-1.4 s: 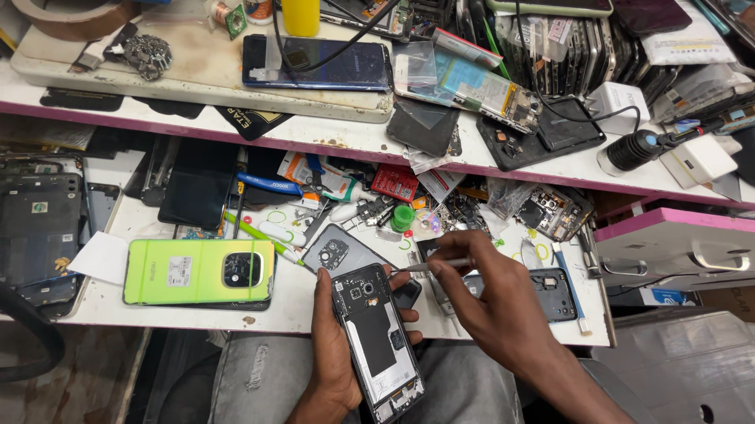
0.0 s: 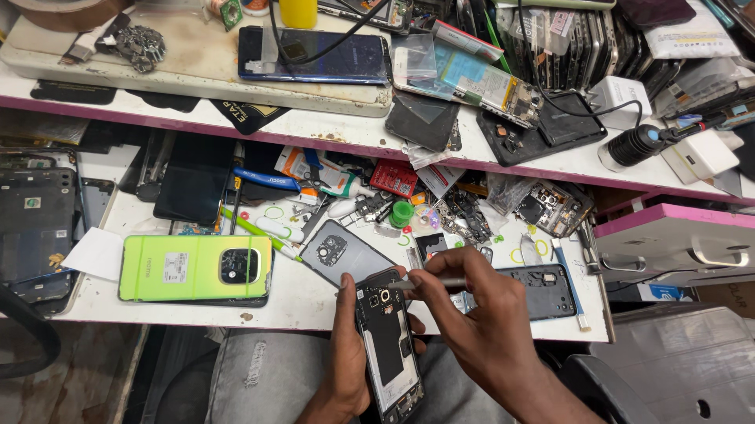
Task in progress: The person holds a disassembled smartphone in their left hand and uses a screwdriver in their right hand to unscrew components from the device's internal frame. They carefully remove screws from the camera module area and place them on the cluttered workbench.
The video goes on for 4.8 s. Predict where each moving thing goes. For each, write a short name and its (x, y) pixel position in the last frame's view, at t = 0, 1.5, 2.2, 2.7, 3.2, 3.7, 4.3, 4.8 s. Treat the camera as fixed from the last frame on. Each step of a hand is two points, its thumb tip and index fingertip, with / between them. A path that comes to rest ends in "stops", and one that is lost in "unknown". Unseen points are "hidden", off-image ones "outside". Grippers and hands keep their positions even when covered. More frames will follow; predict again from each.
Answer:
silver precision screwdriver with red cap: (425, 284) (422, 275) (447, 257) (427, 268) (430, 279) (410, 295) (410, 305) (412, 304)
left hand: (340, 281)/(401, 274) (335, 275)/(406, 275) (319, 274)/(370, 246) (324, 274)/(393, 268) (323, 276)/(392, 271) (330, 276)/(405, 278) (333, 279)/(396, 278) (335, 281)/(394, 274)
right hand: (417, 279)/(430, 272) (419, 290)/(428, 251) (445, 259)/(455, 233) (423, 272)/(430, 247) (428, 278)/(436, 259) (409, 299)/(417, 282) (403, 303)/(422, 290) (398, 316)/(403, 301)

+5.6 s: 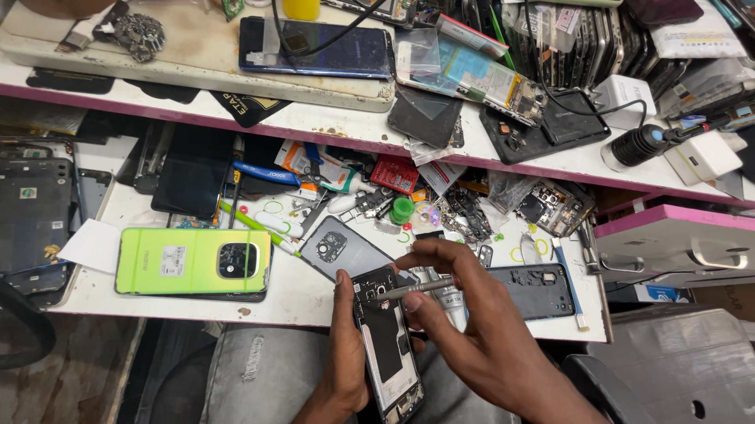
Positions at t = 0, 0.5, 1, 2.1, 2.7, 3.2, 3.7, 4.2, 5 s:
silver precision screwdriver with red cap: (414, 289) (413, 290) (432, 277) (442, 260) (430, 265) (433, 270) (416, 278) (431, 282) (420, 272)
left hand: (335, 277)/(400, 271) (333, 275)/(401, 272) (326, 275)/(377, 259) (322, 273)/(360, 247) (328, 272)/(397, 264) (330, 268)/(392, 254) (337, 273)/(398, 258) stops
right hand: (419, 297)/(419, 253) (420, 304)/(416, 261) (431, 278)/(436, 251) (443, 260)/(450, 235) (426, 265)/(432, 239) (436, 272)/(440, 250) (420, 281)/(424, 265) (414, 281)/(429, 280) (437, 284)/(421, 244)

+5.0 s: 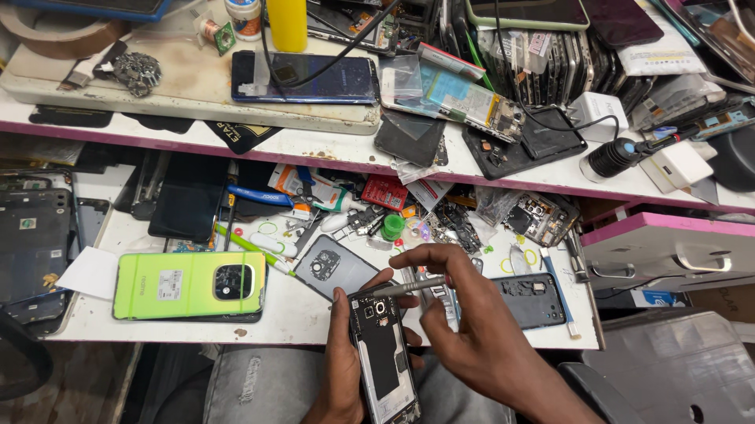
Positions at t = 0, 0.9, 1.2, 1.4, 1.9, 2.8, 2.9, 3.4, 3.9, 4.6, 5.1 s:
black smartphone with back cover removed: (383, 359) (380, 361) (378, 358) (374, 355) (372, 355) (369, 356) (368, 356) (369, 354) (341, 344) (397, 304) (425, 388)
silver precision screwdriver with red cap: (407, 287) (412, 290) (426, 280) (431, 270) (422, 275) (479, 266) (474, 264) (483, 312) (424, 347) (501, 271) (473, 301)
left hand: (335, 292)/(390, 273) (333, 293)/(391, 277) (326, 289)/(374, 268) (320, 290)/(360, 260) (317, 288)/(387, 280) (303, 288)/(390, 271) (303, 288)/(391, 271) (303, 286)/(389, 268) (253, 294)/(336, 255) (234, 326)/(347, 277) (342, 324)/(466, 340)
right hand: (423, 298)/(407, 260) (412, 295)/(416, 267) (428, 284)/(432, 257) (433, 274)/(439, 252) (423, 279)/(425, 258) (481, 242)/(490, 219) (477, 246)/(496, 230) (455, 268)/(445, 258) (391, 384)/(395, 351) (461, 256)/(463, 238) (418, 313)/(427, 298)

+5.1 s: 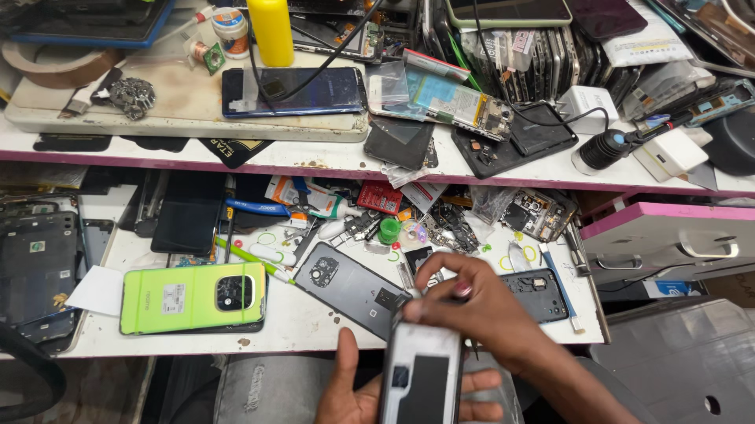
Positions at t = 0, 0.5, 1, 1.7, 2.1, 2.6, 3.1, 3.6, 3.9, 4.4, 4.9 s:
black smartphone with back cover removed: (421, 389) (355, 355) (355, 360) (359, 353) (364, 358) stops
silver precision screwdriver with red cap: (465, 300) (495, 234) (483, 257) (428, 283) (425, 291) (423, 291) (417, 297) (417, 295) (414, 296) (404, 291) (409, 287)
left hand: (337, 329)/(460, 339) (296, 309)/(381, 305) (293, 308)/(380, 302) (298, 301)/(375, 279) (308, 306)/(381, 287) (300, 306)/(379, 282) (300, 308)/(375, 283) stops
right hand: (411, 314)/(420, 299) (502, 215)/(502, 220) (469, 251)/(475, 244) (429, 285)/(439, 275) (418, 295)/(428, 285) (415, 297)/(428, 285) (409, 302)/(430, 292) (408, 299)/(426, 288) (404, 300)/(427, 292) (409, 301)/(413, 300) (408, 288)/(422, 286)

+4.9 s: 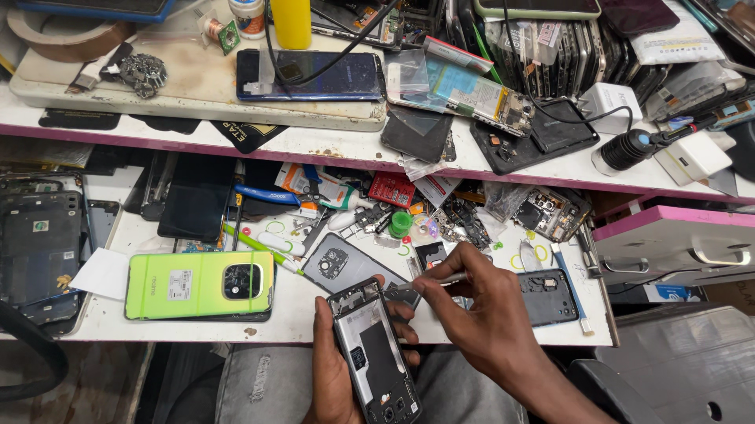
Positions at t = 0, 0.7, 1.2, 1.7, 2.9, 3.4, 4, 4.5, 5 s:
right hand: (424, 284)/(438, 282) (421, 288)/(429, 273) (440, 284)/(426, 261) (428, 279)/(429, 265) (439, 276)/(441, 262) (431, 280)/(431, 269) (429, 281)/(431, 271) (427, 281)/(438, 276) (423, 287)/(434, 263)

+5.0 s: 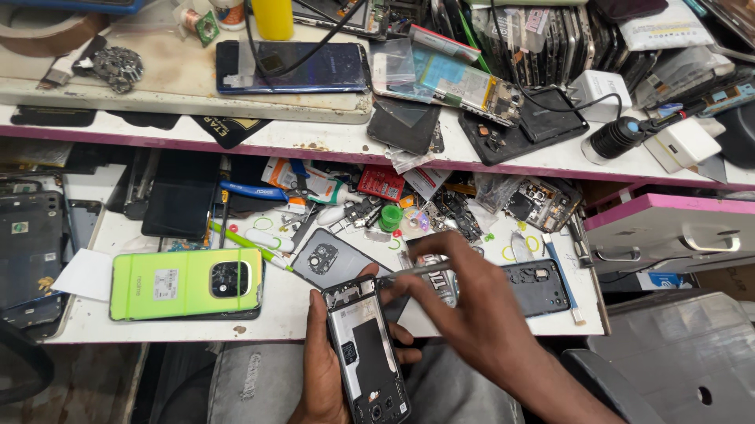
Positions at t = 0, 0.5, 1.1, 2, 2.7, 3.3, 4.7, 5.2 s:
silver precision screwdriver with red cap: (414, 271) (416, 269) (416, 268) (426, 263) (427, 265) (421, 272) (410, 287) (411, 278)
left hand: (310, 293)/(375, 267) (309, 292)/(372, 266) (306, 293)/(369, 267) (302, 293)/(369, 267) (298, 293)/(360, 263) (304, 291)/(380, 274) (313, 294)/(366, 269) (316, 293)/(370, 266)
right hand: (411, 280)/(422, 256) (425, 274)/(417, 254) (428, 279)/(419, 251) (431, 271)/(436, 256) (428, 268)/(434, 249) (433, 282)/(434, 257) (415, 299)/(417, 292) (417, 279)/(422, 256)

